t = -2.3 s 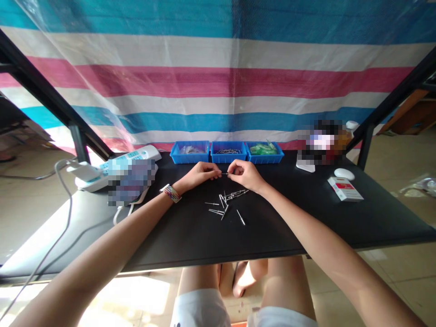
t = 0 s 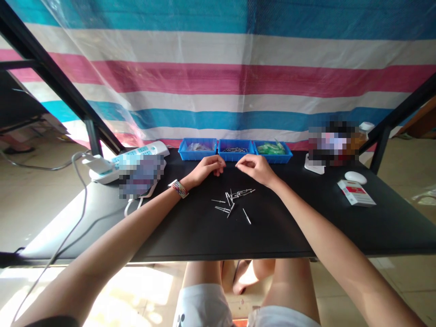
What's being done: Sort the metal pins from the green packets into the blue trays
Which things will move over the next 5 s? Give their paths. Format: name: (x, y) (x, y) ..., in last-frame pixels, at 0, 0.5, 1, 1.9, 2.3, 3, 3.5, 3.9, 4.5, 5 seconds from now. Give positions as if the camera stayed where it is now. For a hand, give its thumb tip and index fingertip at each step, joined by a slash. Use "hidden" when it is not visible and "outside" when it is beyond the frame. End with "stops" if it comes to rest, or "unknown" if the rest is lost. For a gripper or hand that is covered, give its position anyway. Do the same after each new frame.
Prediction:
thin silver metal pin: (245, 191) (245, 191) (244, 190) (231, 169) (232, 167) (231, 167) (232, 168) (246, 146) hidden hidden
thin silver metal pin: hidden hidden hidden (250, 194) (250, 194) (250, 194) (250, 194) (250, 194) (250, 194) (248, 177)
right hand: (237, 166)/(238, 169) (250, 191)/(248, 190) (249, 190)/(248, 190) (233, 172)/(237, 169) (236, 166)/(239, 171) (235, 168)/(237, 171) (233, 170)/(237, 169) (250, 151)/(251, 152) (254, 188)/(253, 187) (252, 180)/(253, 178)

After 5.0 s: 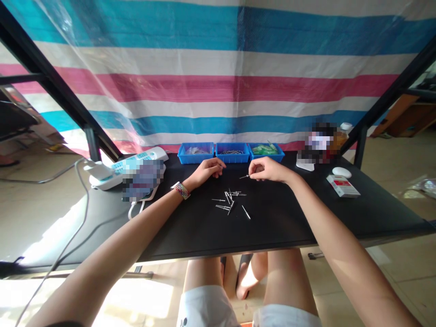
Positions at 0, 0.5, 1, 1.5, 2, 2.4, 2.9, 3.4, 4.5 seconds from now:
thin silver metal pin: (245, 176) (230, 168) (230, 168) (230, 167) (229, 167) (229, 168) (239, 153) hidden hidden
thin silver metal pin: hidden (236, 192) (236, 192) (236, 192) (236, 192) (236, 192) (236, 192) (235, 193) (228, 171)
right hand: (249, 178)/(250, 176) (230, 171)/(235, 170) (232, 169)/(234, 168) (232, 168)/(234, 168) (232, 168)/(234, 167) (231, 168)/(235, 168) (242, 154)/(241, 157) (239, 194)/(236, 193) (231, 172)/(232, 171)

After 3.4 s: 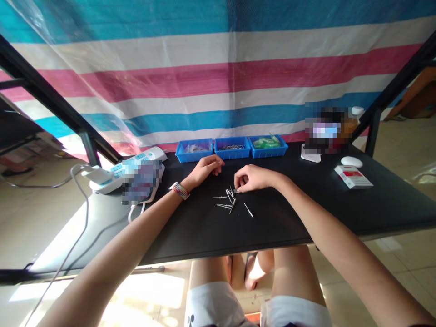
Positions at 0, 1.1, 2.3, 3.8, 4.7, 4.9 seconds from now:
thin silver metal pin: (236, 191) (228, 168) (229, 165) (240, 144) hidden hidden
right hand: (240, 191)/(238, 190) (231, 169)/(232, 168) (233, 167)/(235, 168) (245, 148)/(249, 149) (239, 186)/(235, 187) (238, 183)/(233, 184)

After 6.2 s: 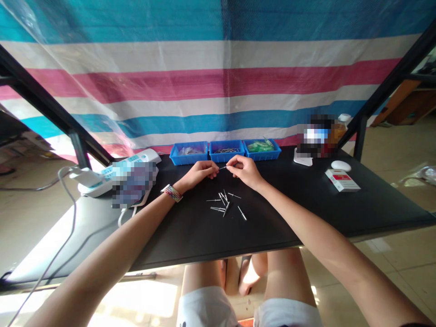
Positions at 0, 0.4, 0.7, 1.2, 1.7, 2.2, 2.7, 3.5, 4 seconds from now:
thin silver metal pin: (234, 195) (234, 195) (234, 195) (234, 195) (234, 195) (234, 195) (234, 192) (223, 166) (223, 167)
right hand: (226, 167)/(228, 167) (228, 166)/(230, 168) (225, 167)/(229, 169) (225, 168)/(228, 167) (229, 163)/(232, 163) (228, 180)/(231, 180) (234, 189)/(230, 188) (225, 167)/(226, 166) (225, 164)/(228, 171)

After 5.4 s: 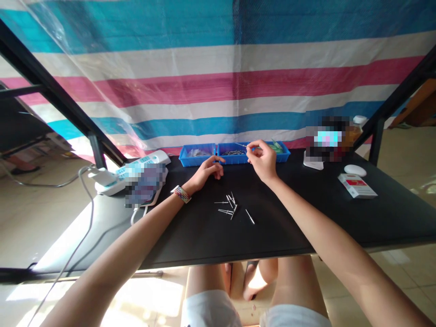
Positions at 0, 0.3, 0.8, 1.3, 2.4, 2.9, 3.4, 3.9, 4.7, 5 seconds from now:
thin silver metal pin: (233, 198) (233, 198) (233, 194) (234, 187) (229, 171) (231, 170) (230, 169) (231, 169) (240, 151) hidden
left hand: (222, 166)/(224, 162) (223, 167)/(225, 164) (224, 168)/(225, 165) (224, 168)/(226, 166) (230, 173)/(227, 175) (229, 172)/(225, 171) (229, 169)/(224, 176) (230, 172)/(224, 172) (224, 168)/(225, 165) (224, 169)/(225, 167)
right hand: (246, 150)/(246, 150) (239, 162)/(239, 166) (235, 199)/(236, 195) (236, 187)/(238, 185) (233, 172)/(233, 172) (234, 170)/(236, 174) (234, 169)/(236, 172) (234, 169)/(236, 169) (246, 153)/(245, 157) (232, 191)/(232, 191)

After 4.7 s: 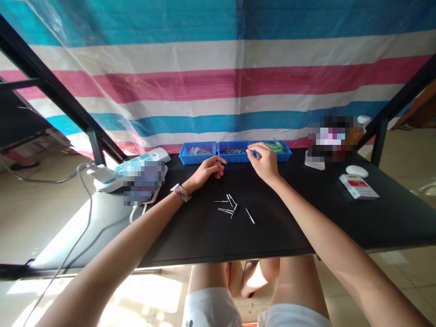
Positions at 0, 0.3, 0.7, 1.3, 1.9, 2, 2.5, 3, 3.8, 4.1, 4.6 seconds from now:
thin silver metal pin: (232, 199) (232, 199) (232, 189) (237, 179) (231, 168) (231, 168) (231, 168) (231, 168) (235, 163) hidden hidden
left hand: (225, 167)/(226, 164) (225, 168)/(226, 165) (225, 168)/(226, 166) (225, 167)/(227, 168) (228, 170)/(225, 173) (229, 171)/(225, 172) (230, 171)/(224, 170) (228, 167)/(224, 172) (227, 169)/(224, 169) stops
right hand: (247, 152)/(245, 156) (232, 190)/(232, 190) (236, 191)/(230, 190) (236, 175)/(238, 175) (234, 168)/(236, 167) (235, 167)/(237, 168) (236, 168)/(238, 170) (234, 169)/(238, 169) (239, 165)/(243, 164) (255, 145)/(254, 147) (232, 179)/(234, 181)

